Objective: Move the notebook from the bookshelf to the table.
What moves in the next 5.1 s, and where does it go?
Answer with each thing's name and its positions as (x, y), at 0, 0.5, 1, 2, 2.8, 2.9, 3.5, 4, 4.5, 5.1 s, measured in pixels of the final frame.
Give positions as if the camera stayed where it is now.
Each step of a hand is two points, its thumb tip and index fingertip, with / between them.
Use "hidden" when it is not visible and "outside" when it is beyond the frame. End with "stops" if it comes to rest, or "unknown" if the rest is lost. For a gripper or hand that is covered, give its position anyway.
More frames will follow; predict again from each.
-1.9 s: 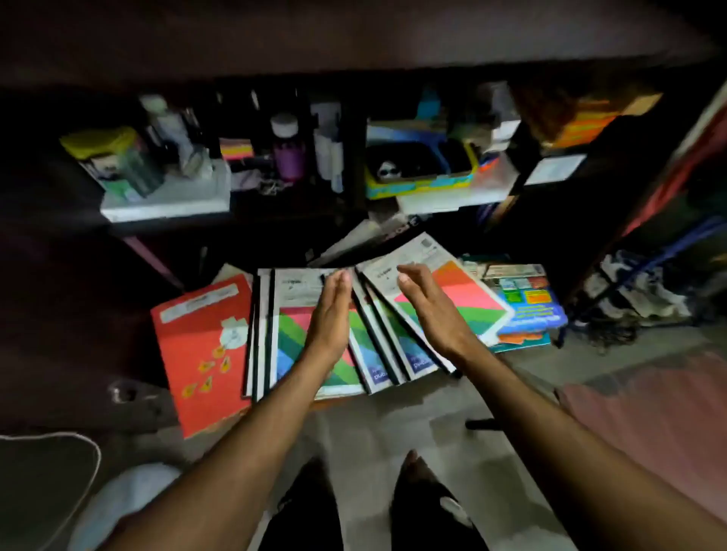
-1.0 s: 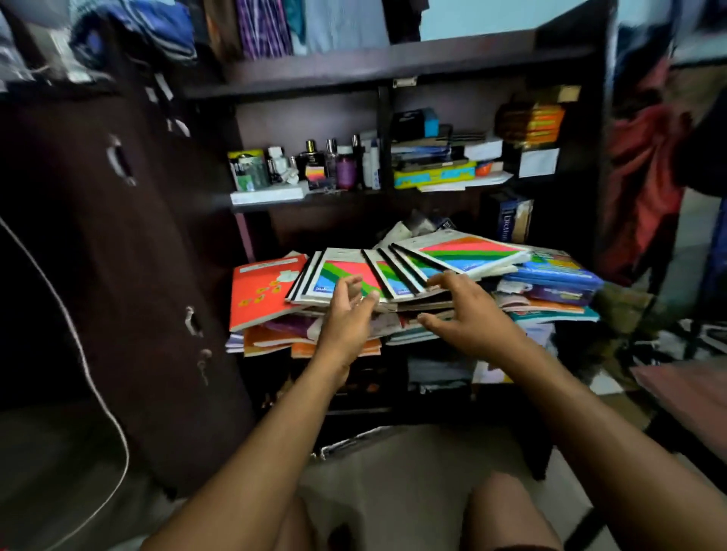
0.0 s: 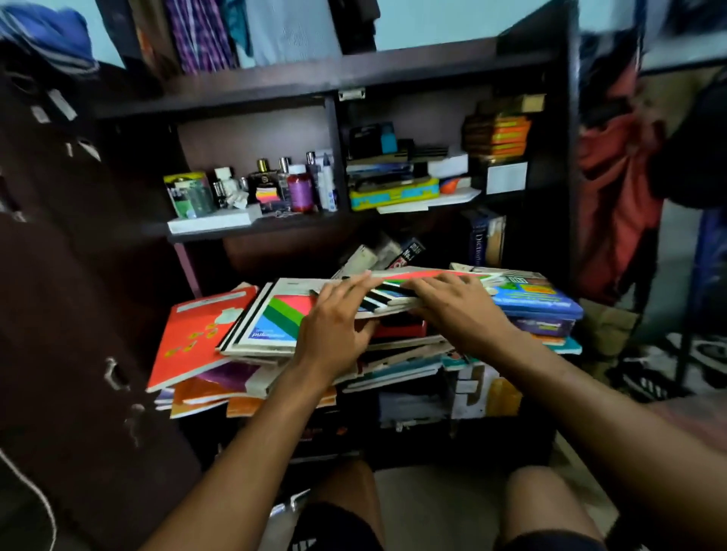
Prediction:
yellow papergrid notebook: (381, 304) (382, 324) (434, 263) outside outside outside outside outside hidden hidden
blue papergrid notebook: (432, 278) (427, 288) (429, 220) hidden hidden hidden outside stops
left hand: (373, 319)/(375, 275) (375, 334)/(378, 285) (406, 260)/(405, 206) outside outside outside outside outside outside outside
right hand: (411, 315)/(405, 288) (429, 326)/(389, 300) (468, 247)/(536, 181) outside outside outside outside outside unknown

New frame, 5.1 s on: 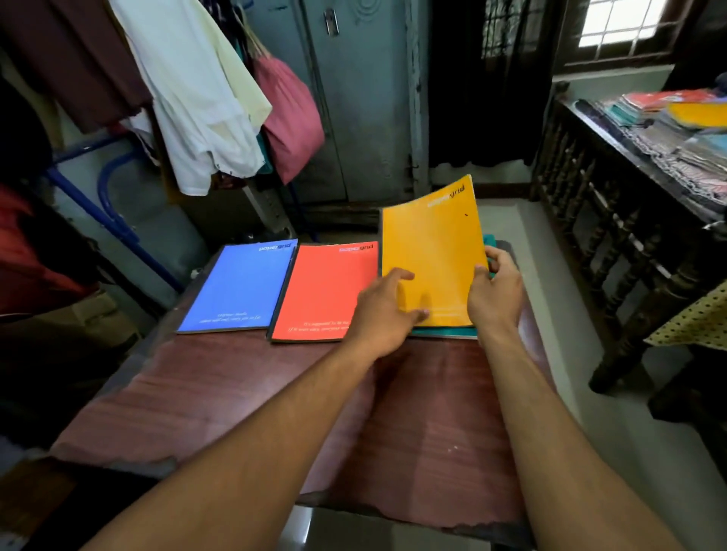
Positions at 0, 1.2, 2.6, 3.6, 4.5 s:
yellow papergrid notebook: (432, 256) (181, 413) (148, 414) hidden (127, 440)
left hand: (424, 309)/(409, 277) (116, 430)/(108, 407) (197, 396)/(182, 350) unknown
right hand: (481, 263)/(482, 248) (222, 345)/(232, 330) (275, 334)/(282, 303) unknown

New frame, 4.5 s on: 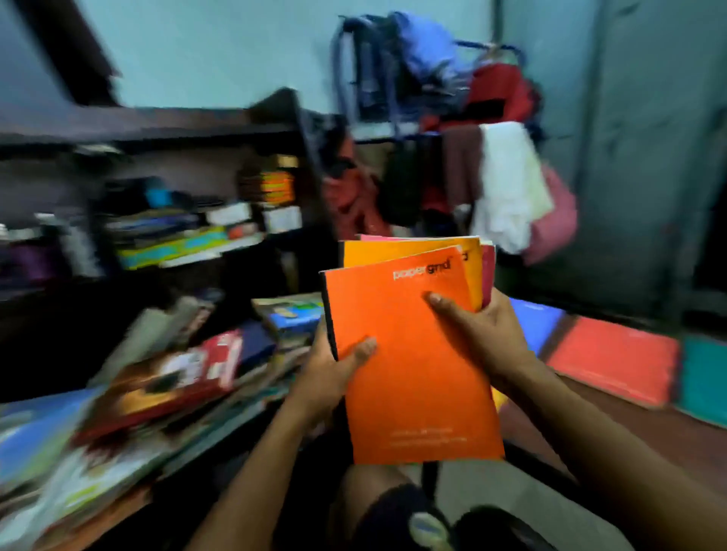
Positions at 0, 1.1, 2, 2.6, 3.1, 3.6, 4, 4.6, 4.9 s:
orange papergrid notebook: (411, 358) (649, 434) outside outside (538, 341) (530, 319) (530, 316) (476, 323) hidden
pink papergrid notebook: (487, 273) hidden (597, 487) (597, 487) (597, 487) (597, 487) (597, 487) hidden hidden
yellow papergrid notebook: (409, 250) (559, 361) (713, 464) outside outside outside outside hidden hidden
left hand: (380, 342)/(357, 316) (582, 409)/(566, 362) outside (670, 422)/(671, 376) (485, 349)/(477, 329) (499, 342)/(499, 326) (497, 335)/(489, 326) (284, 366)/(281, 353) (190, 413)/(183, 393)
right hand: (432, 300)/(436, 291) (653, 424)/(661, 421) outside outside (555, 361)/(568, 334) (546, 338)/(573, 325) (539, 335)/(562, 323) (289, 362)/(292, 346) (222, 406)/(228, 402)

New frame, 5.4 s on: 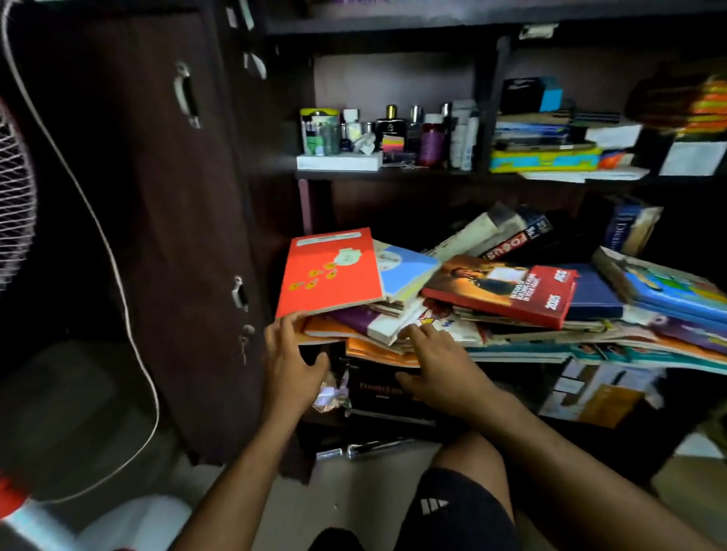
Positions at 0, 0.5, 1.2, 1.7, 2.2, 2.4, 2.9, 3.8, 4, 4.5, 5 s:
purple checked notebook: hidden hidden (288, 304) (294, 306) (291, 334) (287, 345) (229, 371) hidden hidden outside outside
purple checked notebook: hidden hidden hidden hidden (326, 352) (320, 364) (292, 388) outside outside outside outside
red notebook with cartoon print: (329, 273) (331, 256) (358, 250) (358, 250) (358, 250) (358, 250) (358, 250) hidden hidden hidden hidden
left hand: (321, 360)/(305, 321) (301, 322)/(304, 264) (304, 300)/(285, 304) (306, 302)/(307, 320) (316, 357)/(299, 355) (313, 358)/(317, 362) (255, 397)/(253, 382) outside/(724, 359) outside outside outside
right hand: (396, 372)/(399, 334) (350, 356)/(344, 312) (353, 355)/(340, 310) (339, 351)/(336, 300) (345, 330)/(338, 300) (347, 338)/(338, 303) (339, 362)/(330, 329) outside outside outside outside

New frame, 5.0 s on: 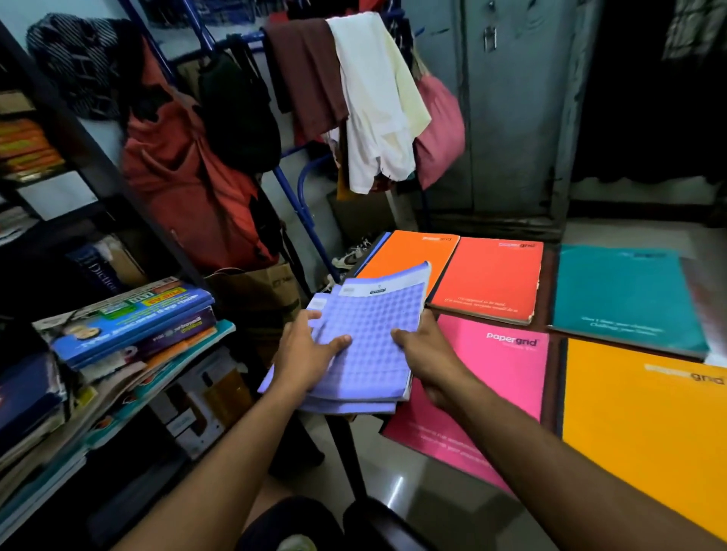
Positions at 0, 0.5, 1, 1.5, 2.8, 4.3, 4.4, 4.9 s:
purple checked notebook: (298, 369) (324, 346) (324, 346) (324, 346) (336, 347) hidden hidden hidden
purple checked notebook with logo: hidden (468, 461) (473, 398) stops
purple checked notebook: (366, 335) (484, 380) (505, 276) (484, 275) (475, 278) stops
left hand: (351, 335)/(322, 316) (448, 364)/(431, 333) (432, 310)/(424, 282) (427, 292)/(419, 281) (378, 364)/(355, 328) outside outside outside
right hand: (398, 334)/(396, 315) (527, 384)/(538, 362) (538, 270)/(536, 285) (507, 278)/(518, 258) (391, 350)/(383, 337) outside outside outside

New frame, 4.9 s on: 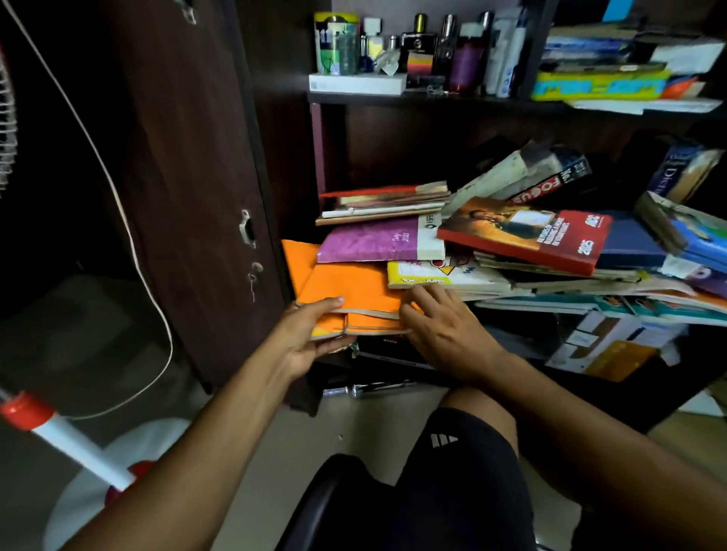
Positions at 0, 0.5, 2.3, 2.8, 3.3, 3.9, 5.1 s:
orange covered notebook with sticker: (352, 290) (340, 303) (232, 314) (642, 292) outside hidden hidden
plain orange covered notebook: (301, 267) (293, 281) (338, 402) outside outside hidden outside
left hand: (346, 302)/(333, 293) (378, 308)/(382, 314) unknown
right hand: (408, 325)/(408, 313) (363, 341)/(374, 307) (313, 315)/(334, 313) outside outside unknown

